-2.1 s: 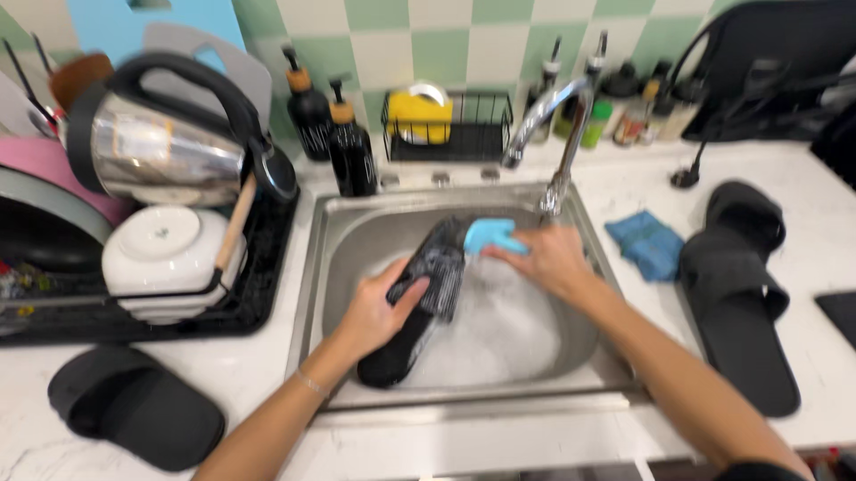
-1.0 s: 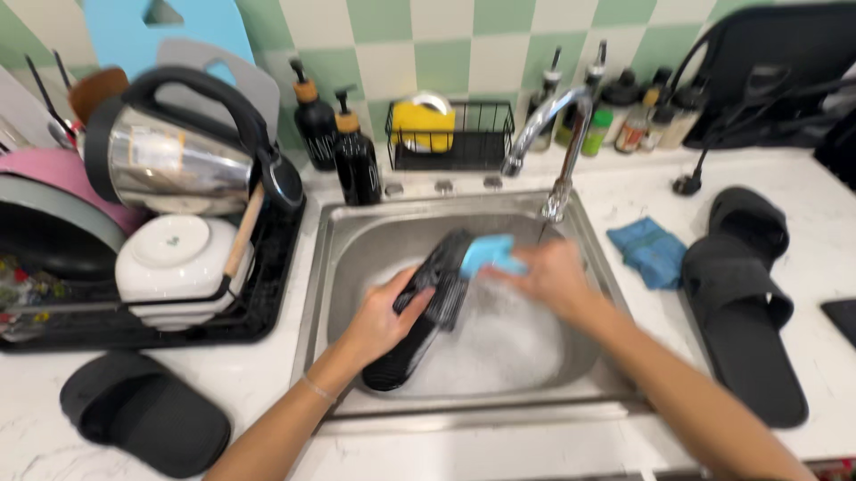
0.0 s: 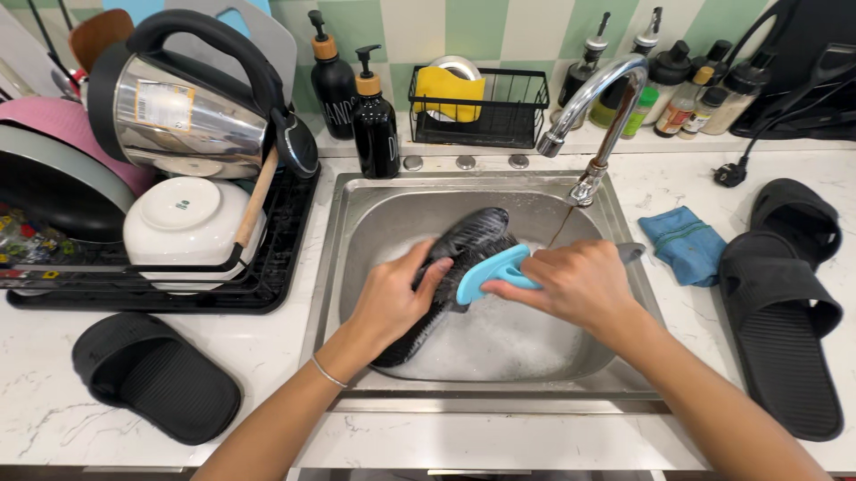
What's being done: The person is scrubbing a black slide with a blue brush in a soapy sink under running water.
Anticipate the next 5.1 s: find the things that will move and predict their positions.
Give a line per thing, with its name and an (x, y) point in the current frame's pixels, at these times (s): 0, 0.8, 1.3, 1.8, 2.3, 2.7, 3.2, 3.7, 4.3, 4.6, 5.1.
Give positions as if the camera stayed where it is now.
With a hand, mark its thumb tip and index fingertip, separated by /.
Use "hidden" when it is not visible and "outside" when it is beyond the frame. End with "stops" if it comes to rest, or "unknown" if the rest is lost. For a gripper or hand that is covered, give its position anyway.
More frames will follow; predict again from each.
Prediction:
black slide sandal: (439, 287) (447, 292) (448, 295) (448, 304) (444, 300) (446, 304) (445, 290) (442, 290) (445, 290) (439, 300) (434, 294)
blue scrub brush: (506, 270) (505, 268) (511, 260) (529, 243) (514, 252) (513, 261) (519, 237) (515, 248) (506, 262) (508, 252) (522, 236)
left hand: (451, 263)/(442, 241) (454, 253)/(434, 273) (453, 255)/(438, 277) (445, 264)/(424, 290) (442, 258)/(420, 286) (448, 264)/(434, 286) (441, 249)/(422, 275) (440, 246)/(421, 273) (450, 247)/(442, 262) (439, 254)/(424, 276) (432, 249)/(415, 274)
right hand: (494, 293)/(548, 287) (495, 283)/(546, 271) (502, 280)/(543, 262) (518, 261)/(556, 250) (503, 272)/(554, 268) (504, 283)/(540, 261) (504, 257)/(558, 255) (505, 272)/(541, 253) (497, 284)/(533, 263) (496, 273)/(540, 268) (508, 255)/(541, 249)

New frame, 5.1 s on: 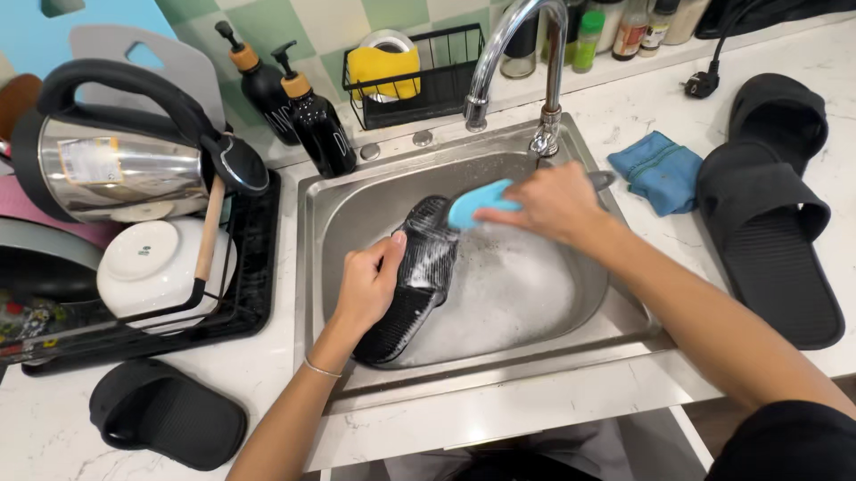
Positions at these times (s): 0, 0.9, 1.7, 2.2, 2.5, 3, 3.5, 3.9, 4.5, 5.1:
black slide sandal: (415, 281) (407, 267) (419, 279) (415, 278) (412, 281) (407, 284) (415, 278) (414, 274) (406, 262) (394, 253)
blue scrub brush: (492, 202) (484, 206) (480, 217) (477, 230) (474, 228) (467, 244) (463, 258) (478, 226) (474, 243) (484, 212)
left hand: (401, 237)/(392, 264) (379, 230)/(384, 240) (405, 245)/(402, 264) (406, 239)/(411, 244) (405, 242)/(411, 237) (406, 240)/(414, 236) (400, 232)/(407, 242) (385, 232)/(393, 247) (361, 221)/(374, 257) (349, 218)/(363, 240)
right hand: (480, 225)/(516, 210) (479, 231)/(515, 211) (471, 238)/(497, 211) (470, 257)/(505, 231) (467, 249)/(495, 221) (467, 265)/(494, 237) (458, 284)/(490, 258) (466, 248)/(509, 231) (468, 267)/(498, 248) (476, 231)/(506, 212)

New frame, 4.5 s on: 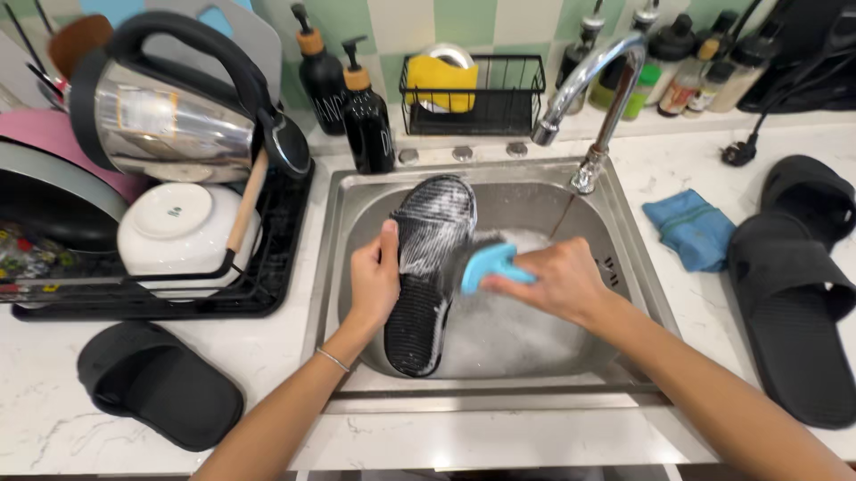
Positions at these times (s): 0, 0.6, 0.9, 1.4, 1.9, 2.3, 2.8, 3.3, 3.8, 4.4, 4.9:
black slide sandal: (428, 273) (419, 260) (435, 270) (429, 279) (440, 281) (438, 280) (436, 284) (441, 281) (441, 288) (440, 283) (438, 281)
blue scrub brush: (499, 266) (513, 238) (510, 239) (491, 266) (507, 236) (485, 261) (482, 283) (498, 248) (469, 298) (490, 268) (494, 256)
left hand: (393, 223)/(395, 261) (384, 218)/(389, 242) (403, 224)/(429, 226) (428, 235)/(450, 232) (432, 235)/(447, 232) (434, 235)/(469, 247) (435, 239)/(464, 243) (440, 242)/(473, 256) (442, 244)/(470, 268) (436, 239)/(465, 256) (431, 240)/(462, 259)
right hand: (491, 288)/(521, 276) (503, 255)/(534, 242) (498, 254)/(526, 253) (484, 286)/(511, 271) (491, 257)/(530, 248) (480, 279)/(526, 269) (475, 297)/(521, 282) (482, 281)/(523, 265) (467, 316)/(513, 299) (484, 292)/(519, 270) (488, 278)/(512, 254)

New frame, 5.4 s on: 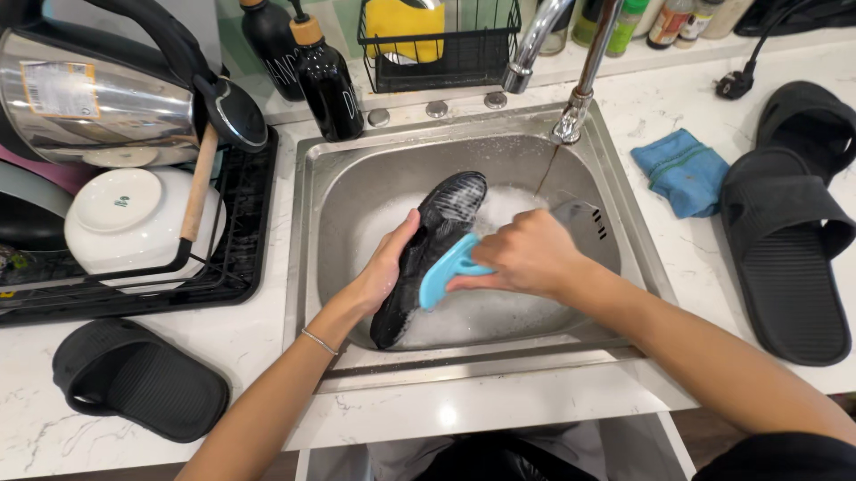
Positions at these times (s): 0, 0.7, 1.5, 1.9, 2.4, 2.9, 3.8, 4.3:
black slide sandal: (425, 259) (405, 232) (379, 210) (377, 204) (389, 211) (369, 216) (362, 201) (394, 198)
blue scrub brush: (459, 267) (472, 219) (423, 220) (422, 231) (436, 228) (419, 266) (426, 260) (433, 238)
left hand: (411, 213)/(449, 230) (362, 193)/(416, 199) (324, 202)/(366, 180) (319, 189)/(369, 169) (335, 201)/(376, 176) (313, 199)/(380, 186) (302, 187)/(370, 174) (338, 190)/(383, 170)
right hand: (461, 289)/(507, 263) (465, 243)/(515, 237) (411, 221)/(416, 226) (407, 233)/(426, 237) (418, 231)/(428, 227) (418, 279)/(435, 277) (423, 269)/(438, 275) (422, 243)/(441, 253)

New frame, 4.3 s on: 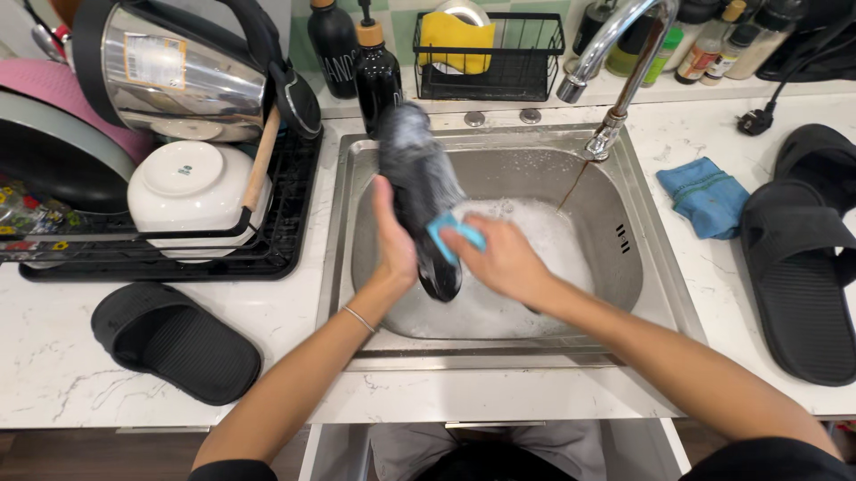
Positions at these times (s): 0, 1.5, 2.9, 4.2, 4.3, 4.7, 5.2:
black slide sandal: (421, 198) (414, 211) (405, 209) (391, 173) (399, 164) (359, 160) (382, 175)
blue scrub brush: (456, 235) (447, 243) (470, 243) (459, 220) (463, 215) (468, 228) (483, 238)
left hand: (374, 184)/(413, 172) (365, 186)/(420, 182) (355, 186)/(400, 171) (348, 179)/(389, 151) (355, 179)/(382, 143) (313, 194)/(339, 147) (330, 186)/(380, 150)
right hand: (447, 238)/(462, 250) (445, 253)/(458, 263) (463, 243)/(457, 256) (465, 235)/(481, 239) (465, 231)/(478, 239) (476, 242)/(488, 242) (496, 247)/(513, 237)

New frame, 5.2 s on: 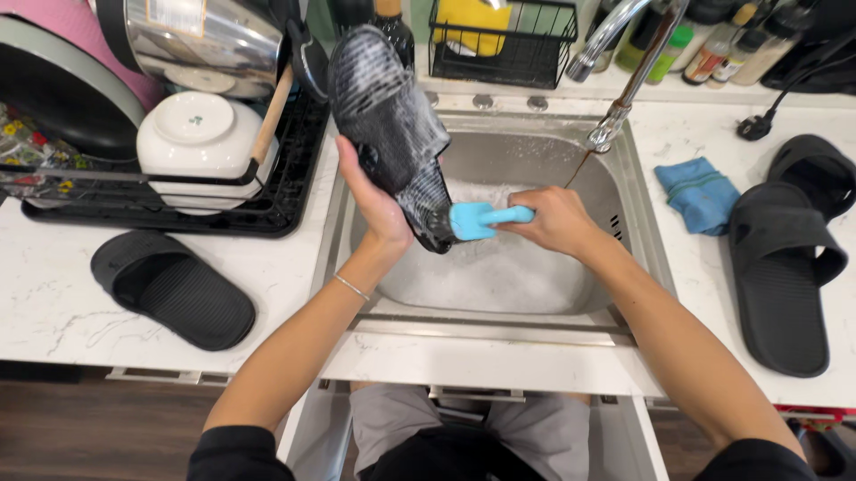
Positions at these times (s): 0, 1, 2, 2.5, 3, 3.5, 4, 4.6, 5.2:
black slide sandal: (392, 139) (440, 177) (417, 164) (412, 160) (376, 146) (353, 143) (353, 149) (356, 144) (404, 177)
blue scrub brush: (484, 219) (473, 232) (469, 234) (475, 223) (477, 210) (473, 225) (466, 229) (471, 222) (505, 210)
left hand: (339, 142)/(393, 114) (398, 132)/(454, 135) (368, 134)/(429, 144) (360, 136)/(421, 140) (324, 154)/(374, 129) (297, 162)/(338, 124) (300, 164)/(334, 131) (303, 159)/(340, 127) (359, 142)/(408, 149)
right hand: (496, 229)/(514, 221) (504, 225)/(508, 212) (483, 248)/(493, 230) (489, 236)/(495, 225) (482, 226)/(496, 227) (483, 242)/(498, 243) (476, 247)/(495, 244) (482, 240)/(496, 236) (506, 219)/(528, 213)

